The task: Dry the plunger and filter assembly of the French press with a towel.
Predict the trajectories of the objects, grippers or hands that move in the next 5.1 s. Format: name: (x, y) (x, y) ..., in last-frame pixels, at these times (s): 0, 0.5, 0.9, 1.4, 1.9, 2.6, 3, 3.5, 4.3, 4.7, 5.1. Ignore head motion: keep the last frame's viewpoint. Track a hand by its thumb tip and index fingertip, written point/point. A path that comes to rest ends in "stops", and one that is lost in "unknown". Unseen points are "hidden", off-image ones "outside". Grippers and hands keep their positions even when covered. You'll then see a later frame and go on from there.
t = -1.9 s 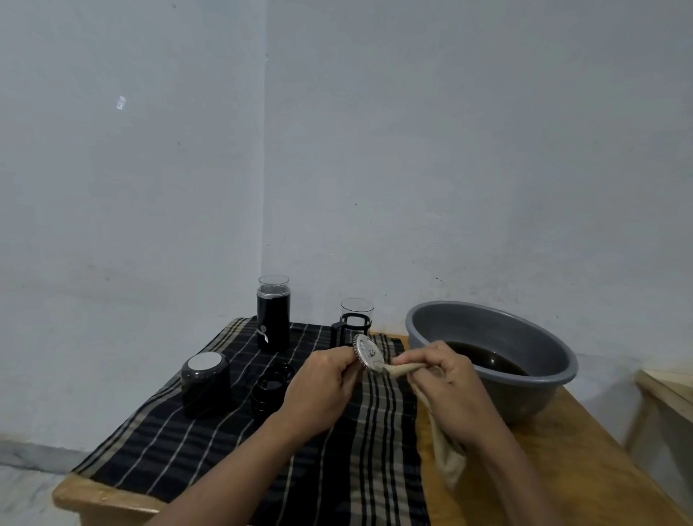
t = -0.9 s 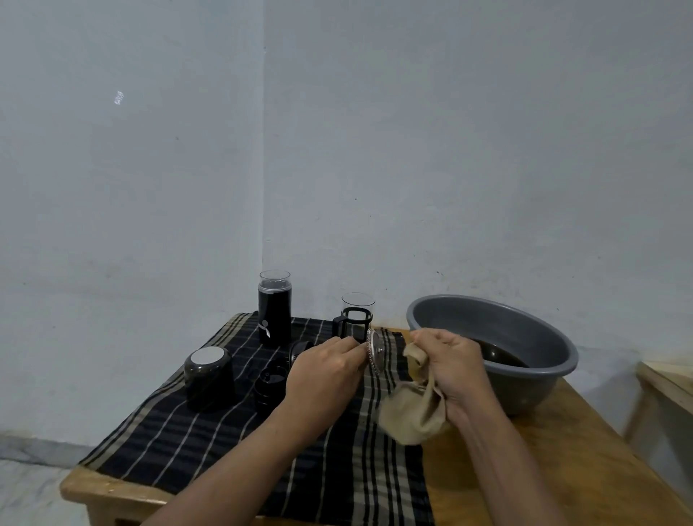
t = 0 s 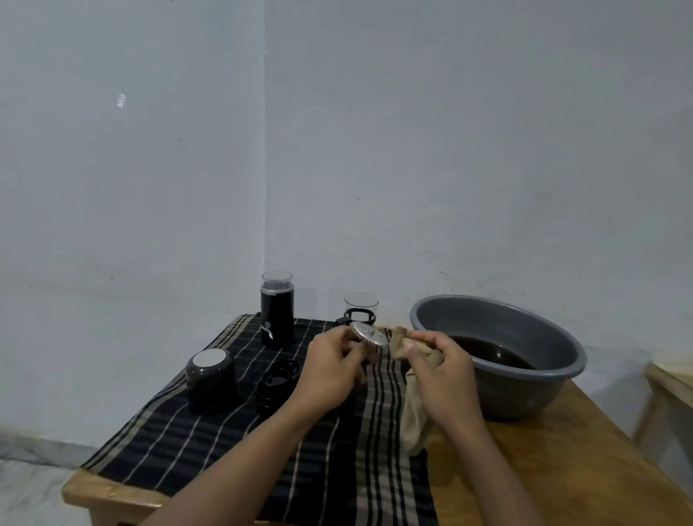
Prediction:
French press plunger with black lid and metal filter: (365, 343) (381, 399) (398, 381) (402, 363) (415, 352) (431, 351) (411, 347) (404, 351) (361, 353) (366, 334) (364, 349)
beige drying towel: (413, 398) (413, 398) (383, 335) (408, 441) (419, 434) (408, 433) (424, 443) (421, 424) (430, 429) (390, 335) (399, 428)
left hand: (366, 341)/(370, 339) (387, 344)/(380, 348) (375, 323)/(398, 369) (353, 323)/(386, 359) (369, 345)/(382, 335) (389, 366)/(384, 337) (378, 366)/(377, 341) (368, 374)/(370, 356) (387, 387)/(389, 321) (360, 353)/(357, 327) (330, 334)/(362, 328)
right hand: (407, 340)/(407, 331) (393, 337)/(395, 331) (373, 364)/(381, 351) (371, 361)/(369, 376) (380, 359)/(387, 356) (389, 361)/(385, 355) (393, 367)/(386, 368) (401, 358)/(389, 352) (375, 359)/(370, 361) (391, 334)/(383, 313) (361, 358)/(347, 358)

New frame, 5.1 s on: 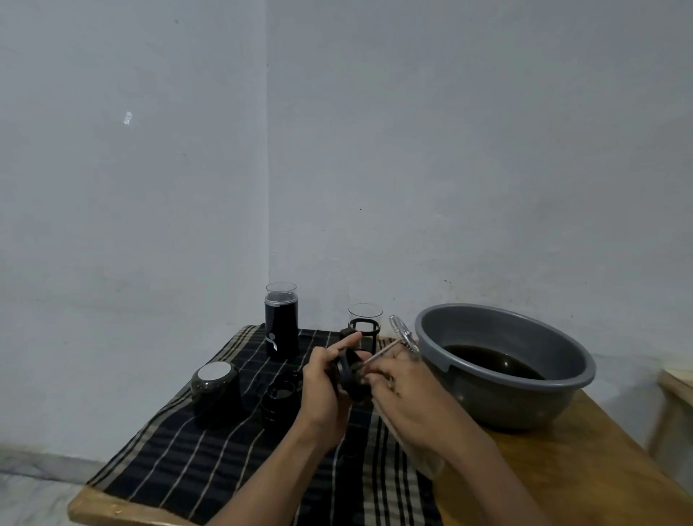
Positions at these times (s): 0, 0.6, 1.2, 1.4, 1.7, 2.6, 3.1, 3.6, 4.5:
French press plunger with black lid and metal filter: (369, 361) (371, 367) (387, 419) (391, 408) (390, 389) (369, 367) (367, 346) (349, 346) (360, 330)
beige drying towel: (406, 442) (382, 392) (375, 396) (377, 388) (401, 472) (398, 385) (400, 401) (393, 400) (387, 410)
left hand: (335, 347)/(367, 339) (344, 358)/(360, 357) (359, 375)/(382, 394) (360, 372)/(386, 394) (347, 368)/(372, 372) (362, 349)/(376, 354) (357, 333)/(394, 341) (361, 337)/(396, 340) (346, 325)/(377, 336)
right hand: (366, 371)/(353, 370) (367, 374)/(374, 360) (359, 405)/(357, 387) (371, 386)/(369, 375) (368, 402)/(367, 425) (392, 342)/(395, 322) (388, 358)/(381, 354) (386, 330)/(382, 323) (383, 343)/(378, 335)

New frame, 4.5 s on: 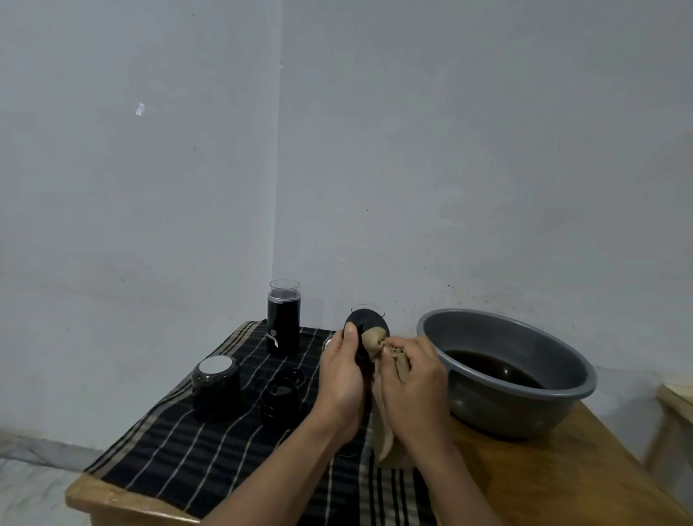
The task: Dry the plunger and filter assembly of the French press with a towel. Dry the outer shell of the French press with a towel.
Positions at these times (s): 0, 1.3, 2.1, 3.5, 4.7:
French press plunger with black lid and metal filter: (363, 331) (374, 350) (367, 272) (365, 302) (385, 312)
beige drying towel: (384, 412) (439, 474) (439, 474) (439, 474) (457, 501)
left hand: (350, 326)/(380, 338) (356, 338)/(379, 353) (359, 258)/(365, 268) (356, 299)/(359, 305) (308, 314)/(276, 305)
right hand: (385, 345)/(381, 337) (372, 371)/(379, 332) (380, 263)/(375, 251) (377, 302)/(377, 296) (393, 431)/(414, 415)

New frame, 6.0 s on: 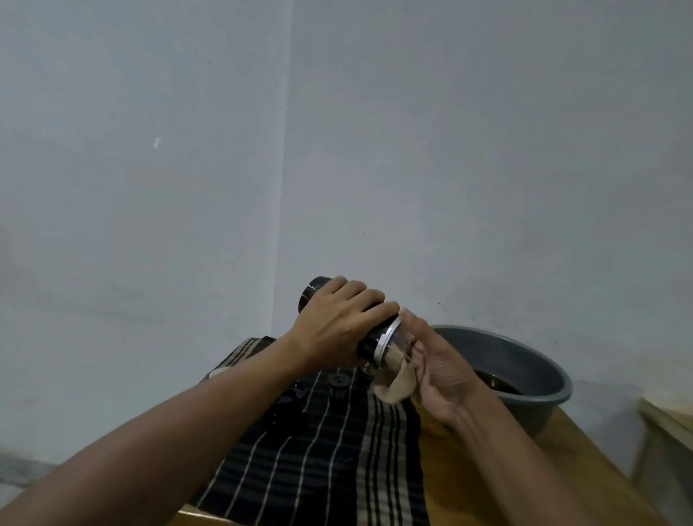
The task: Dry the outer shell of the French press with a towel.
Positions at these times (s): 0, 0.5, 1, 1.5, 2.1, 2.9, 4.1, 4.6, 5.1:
beige drying towel: (395, 380) (387, 350) (378, 382) (394, 384) (371, 376) (368, 396) (376, 396) (378, 408) (423, 342)
tall black cylindrical shell with clear end: (360, 330) (372, 297) (355, 311) (340, 314) (352, 306) (350, 308) (360, 315) (356, 332) (344, 328)
left hand: (380, 347)/(390, 303) (375, 325)/(339, 240) (377, 301)/(364, 302) (353, 301)/(341, 302) (377, 306)/(352, 292) (368, 293)/(360, 300) (380, 286)/(372, 303) (372, 309)/(369, 315) (358, 303)/(336, 307)
right hand: (394, 310)/(369, 318) (390, 302)/(388, 300) (403, 326)/(373, 321) (397, 334)/(373, 345) (403, 319)/(376, 317) (359, 352)/(361, 326) (378, 368)/(378, 361) (378, 374)/(372, 373) (439, 343)/(427, 334)

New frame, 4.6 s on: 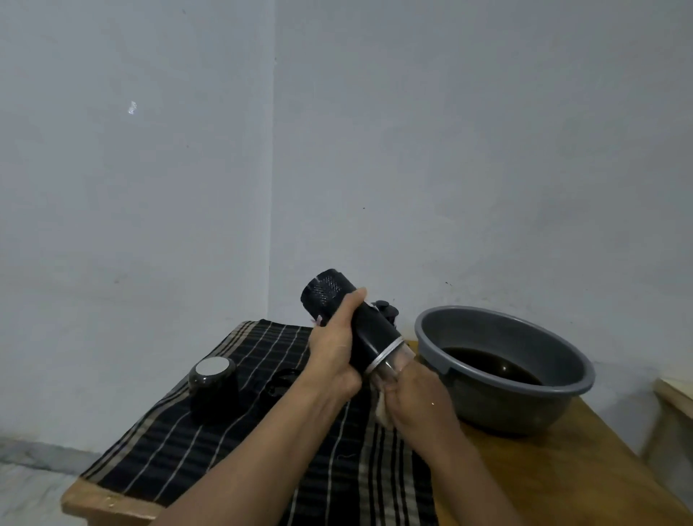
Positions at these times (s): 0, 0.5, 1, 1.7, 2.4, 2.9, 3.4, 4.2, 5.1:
beige drying towel: (382, 403) (434, 331) (366, 358) (386, 398) (379, 381) (402, 400) (393, 400) (382, 396) (387, 414)
tall black cylindrical shell with clear end: (356, 325) (341, 320) (336, 320) (382, 324) (383, 327) (388, 334) (374, 350) (355, 356) (361, 364)
left hand: (374, 294)/(371, 300) (358, 288)/(333, 291) (359, 300)/(351, 307) (393, 326)/(392, 315) (369, 318)/(389, 321) (379, 305)/(391, 299) (353, 320)/(384, 338) (347, 313)/(394, 334) (338, 319)/(385, 347)
right hand: (382, 367)/(375, 365) (454, 334)/(438, 321) (370, 364)/(368, 319) (425, 309)/(398, 298) (384, 324)/(386, 280) (413, 313)/(414, 290) (393, 326)/(392, 291) (356, 357)/(360, 311) (403, 333)/(376, 350)

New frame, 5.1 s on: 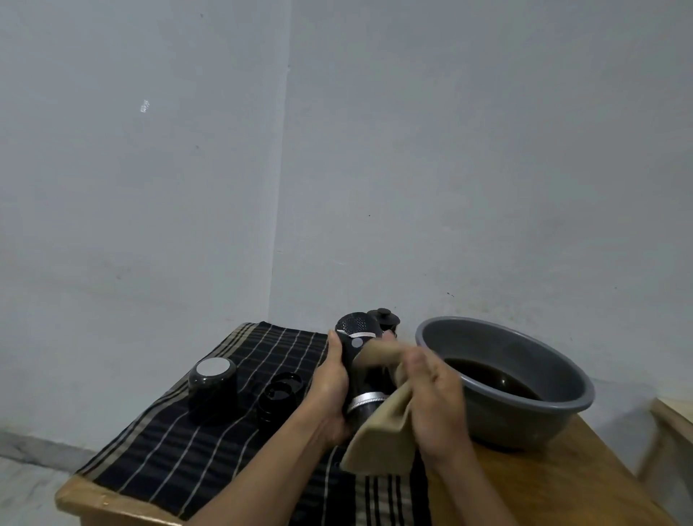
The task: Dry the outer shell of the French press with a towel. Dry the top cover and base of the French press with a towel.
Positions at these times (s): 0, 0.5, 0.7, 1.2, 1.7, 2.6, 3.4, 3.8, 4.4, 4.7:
beige drying towel: (387, 423) (417, 363) (409, 389) (434, 400) (421, 417) (412, 429) (382, 455) (382, 455) (382, 455) (400, 472)
tall black cylindrical shell with clear end: (363, 371) (379, 367) (374, 373) (372, 369) (362, 366) (346, 384) (312, 314) (299, 316) (311, 335) (311, 335)
left hand: (341, 325)/(387, 355) (403, 402)/(389, 331) (391, 407)/(390, 333) (385, 404)/(401, 331) (375, 389)/(391, 329) (382, 390)/(352, 345) (296, 287)/(312, 309) (283, 312)/(300, 313) (300, 364)/(292, 359) (300, 396)/(285, 363)
right hand: (407, 342)/(380, 358) (411, 301)/(408, 314) (398, 364)/(397, 351) (420, 365)/(409, 368) (420, 372)/(422, 398) (418, 390)/(414, 412) (313, 296)/(334, 281) (292, 303)/(317, 288) (323, 319)/(332, 319) (355, 444)/(378, 437)

